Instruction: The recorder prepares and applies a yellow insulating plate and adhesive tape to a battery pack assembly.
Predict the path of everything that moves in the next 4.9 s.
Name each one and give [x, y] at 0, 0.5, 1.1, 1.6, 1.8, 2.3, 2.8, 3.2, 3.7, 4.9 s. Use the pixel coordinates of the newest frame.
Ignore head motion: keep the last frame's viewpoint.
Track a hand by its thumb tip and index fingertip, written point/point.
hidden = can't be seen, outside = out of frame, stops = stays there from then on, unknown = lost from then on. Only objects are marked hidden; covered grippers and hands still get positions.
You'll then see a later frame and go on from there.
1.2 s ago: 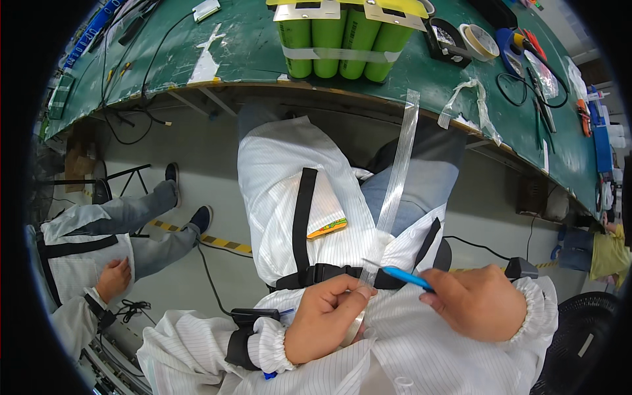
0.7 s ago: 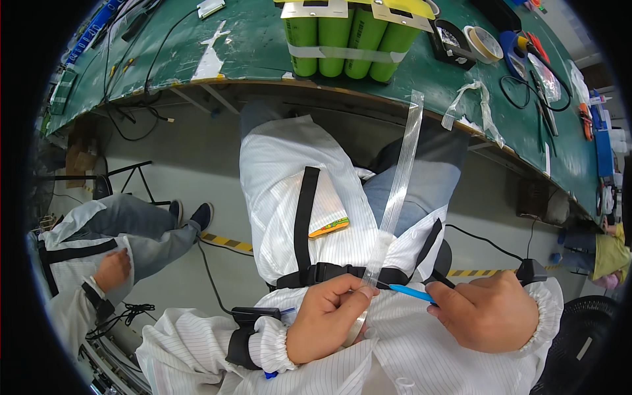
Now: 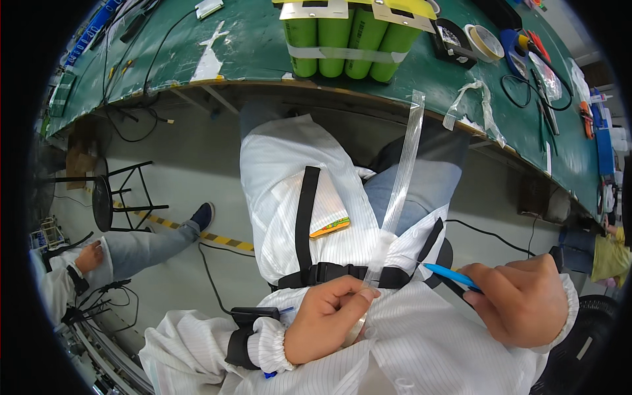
blue craft knife: [451, 276] [414, 294] [402, 293] [407, 295] [399, 292] [391, 288] [420, 290] [393, 287] [378, 284] [362, 280]
roll of clear filament tape: [354, 330] [358, 327] [360, 329] [361, 330] [359, 329] [353, 328] [351, 326] [349, 324] [344, 322] [335, 322]
strip of clear filament tape: [401, 185] [406, 185] [408, 184] [407, 186] [406, 186] [403, 183] [404, 184] [401, 183] [398, 181] [402, 171]
left hand: [369, 295]/[376, 298] [374, 299]/[379, 298] [373, 300]/[380, 302] [376, 300]/[381, 303] [374, 300]/[379, 301] [366, 300]/[374, 299] [366, 298]/[375, 301] [364, 295]/[374, 303] [360, 293]/[371, 299] [349, 298]/[362, 303]
right hand: [472, 297]/[476, 276] [441, 315]/[445, 296] [440, 315]/[436, 293] [442, 316]/[436, 293] [431, 310]/[434, 294] [429, 307]/[429, 290] [423, 300]/[427, 281] [385, 302]/[391, 285] [373, 295]/[379, 277] [371, 288]/[379, 275]

